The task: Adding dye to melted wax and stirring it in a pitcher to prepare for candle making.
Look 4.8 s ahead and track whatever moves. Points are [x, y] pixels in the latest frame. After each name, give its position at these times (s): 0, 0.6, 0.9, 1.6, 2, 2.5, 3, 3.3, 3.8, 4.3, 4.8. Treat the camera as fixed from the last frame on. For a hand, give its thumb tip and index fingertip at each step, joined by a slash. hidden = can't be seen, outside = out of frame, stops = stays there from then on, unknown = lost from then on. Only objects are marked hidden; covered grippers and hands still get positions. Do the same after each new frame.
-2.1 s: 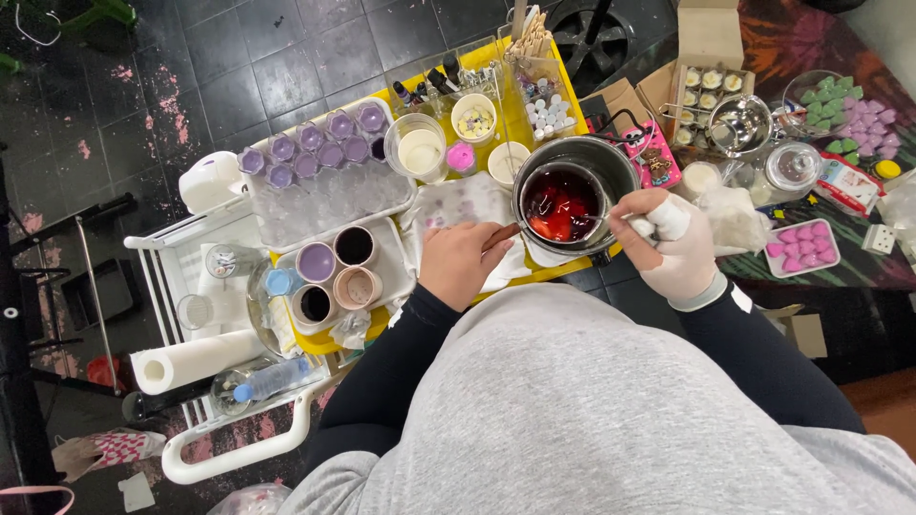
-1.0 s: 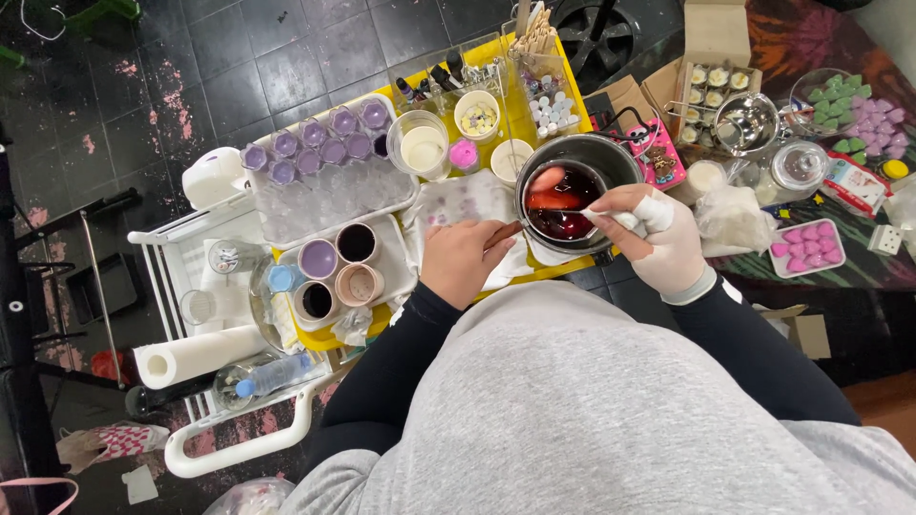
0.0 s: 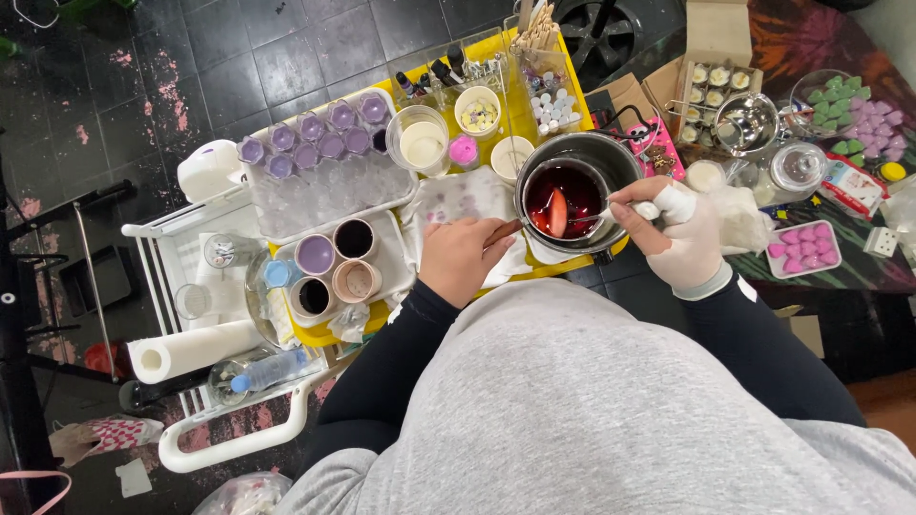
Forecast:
metal spoon with white handle: [604, 213] [597, 198] [590, 229] [605, 212] [582, 204] [591, 230] [603, 207] [586, 231] [605, 204] [578, 212] [594, 228]
right hand: [616, 209]/[618, 201] [594, 216]/[598, 206] [597, 232]/[601, 223] [611, 218]/[612, 208] [587, 223]/[586, 212] [596, 243]/[596, 221] [606, 211]/[613, 202] [590, 242]/[593, 232] [610, 214]/[615, 205] [581, 235]/[578, 222] [600, 231]/[605, 221]

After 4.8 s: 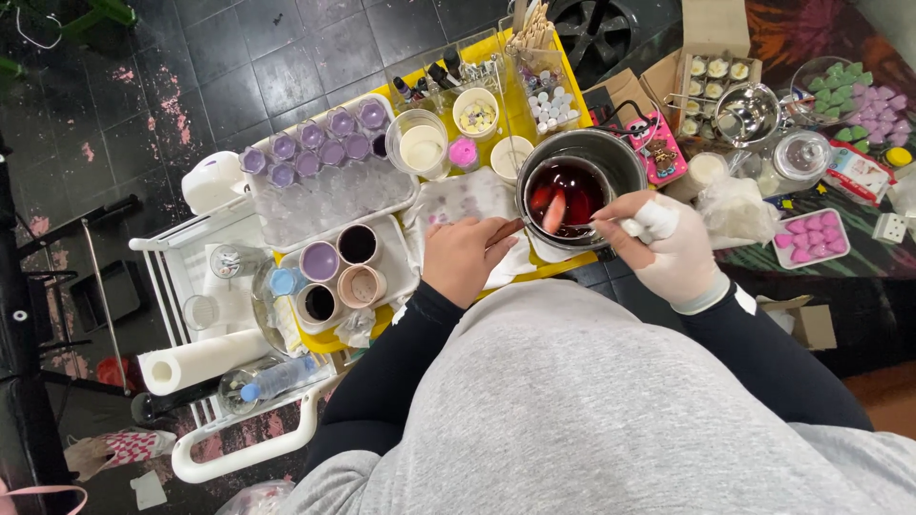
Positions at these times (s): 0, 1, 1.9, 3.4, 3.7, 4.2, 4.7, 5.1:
metal spoon with white handle: [593, 226] [566, 229] [585, 204] [590, 198] [601, 217] [592, 198] [573, 222] [605, 203]
right hand: [599, 228]/[604, 218] [581, 255]/[568, 241] [594, 229]/[583, 216] [596, 221]/[593, 207] [603, 224]/[609, 215] [596, 217]/[595, 205] [580, 242]/[576, 226] [610, 216]/[612, 207]

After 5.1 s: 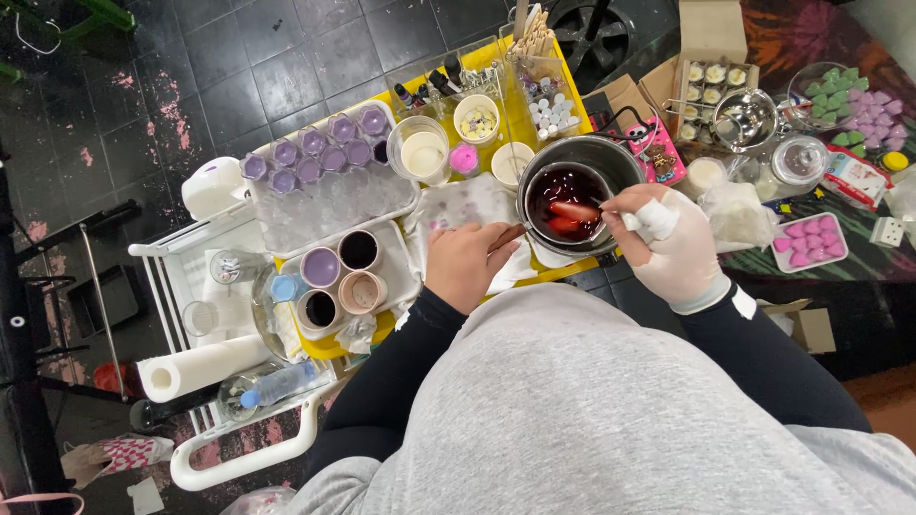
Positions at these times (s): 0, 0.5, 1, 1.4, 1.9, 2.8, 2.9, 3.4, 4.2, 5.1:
metal spoon with white handle: [604, 206] [579, 213] [588, 235] [601, 200] [577, 220] [594, 197] [607, 193] [572, 219] [578, 213] [620, 233]
right hand: [610, 219]/[612, 210] [584, 234]/[580, 221] [600, 247]/[596, 236] [604, 216]/[606, 207] [585, 240]/[579, 228] [599, 212]/[601, 202] [616, 206]/[615, 196] [580, 242]/[572, 226] [586, 234]/[581, 222] [641, 262]/[653, 252]

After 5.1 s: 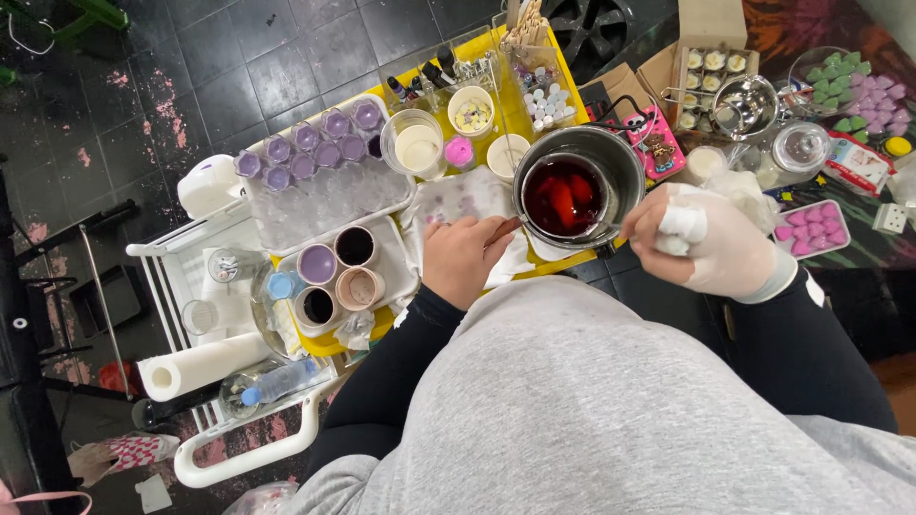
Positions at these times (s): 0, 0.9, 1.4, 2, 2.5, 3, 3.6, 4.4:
metal spoon with white handle: [618, 227] [608, 211] [607, 185] [608, 208] [602, 201] [605, 186] [603, 226] [611, 182]
right hand: [640, 257]/[652, 246] [630, 230]/[637, 218] [616, 184]/[622, 176] [628, 197]/[634, 190] [611, 203]/[623, 195] [610, 188]/[620, 181] [607, 235]/[615, 226] [610, 195]/[624, 183]

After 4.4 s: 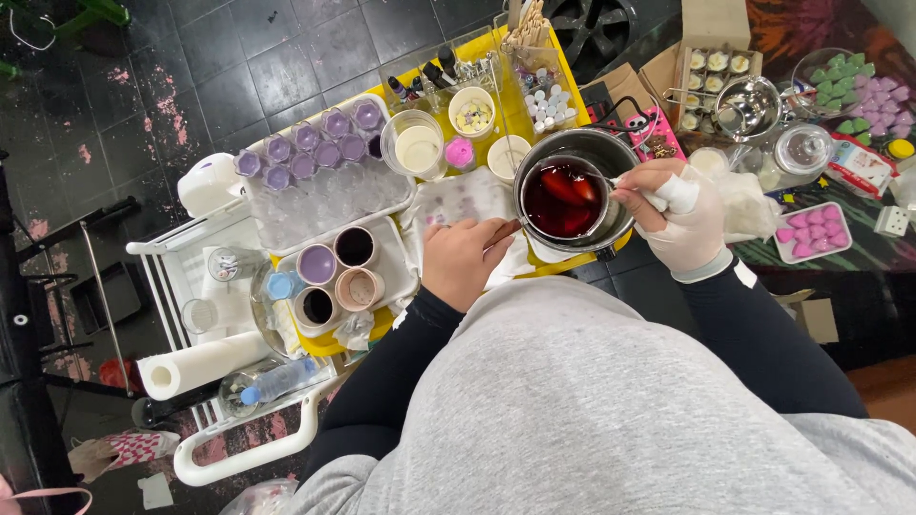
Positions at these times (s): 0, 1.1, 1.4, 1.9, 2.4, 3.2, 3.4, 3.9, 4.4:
metal spoon with white handle: [613, 182] [596, 189] [616, 203] [601, 193] [608, 203] [604, 204] [608, 200] [599, 202] [614, 179]
right hand: [612, 195]/[626, 183] [598, 210]/[603, 196] [624, 203]/[632, 178] [613, 209]/[622, 199] [622, 193]/[627, 190] [622, 194]/[625, 190] [637, 199]/[640, 194] [603, 215]/[609, 207] [618, 199]/[627, 189]

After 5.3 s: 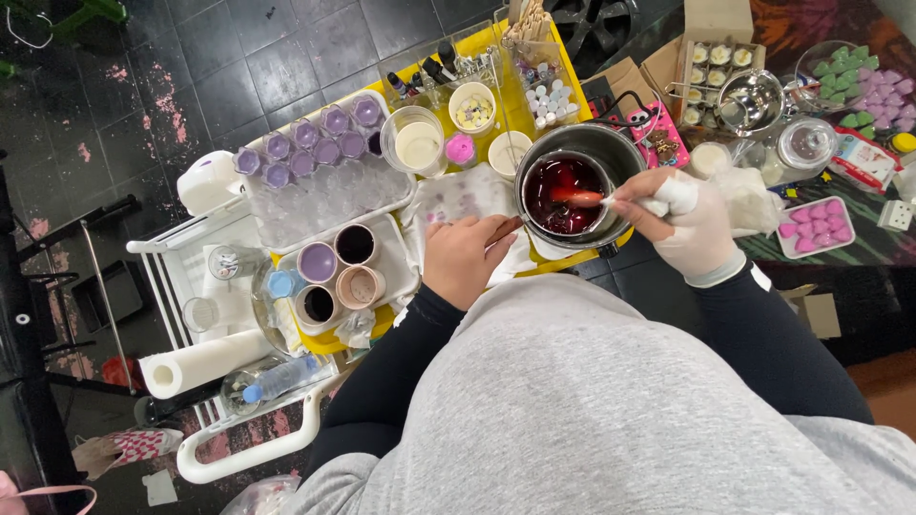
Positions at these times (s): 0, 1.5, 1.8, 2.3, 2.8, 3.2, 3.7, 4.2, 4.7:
metal spoon with white handle: [607, 202] [596, 224] [583, 216] [607, 179] [577, 213] [606, 194] [586, 197] [577, 218] [602, 224]
right hand: [615, 208]/[624, 199] [598, 241]/[617, 227] [584, 234]/[595, 220] [603, 195]/[617, 184] [578, 233]/[583, 218] [607, 202]/[619, 195] [583, 220]/[589, 207] [580, 239]/[586, 228] [604, 226]/[614, 218]

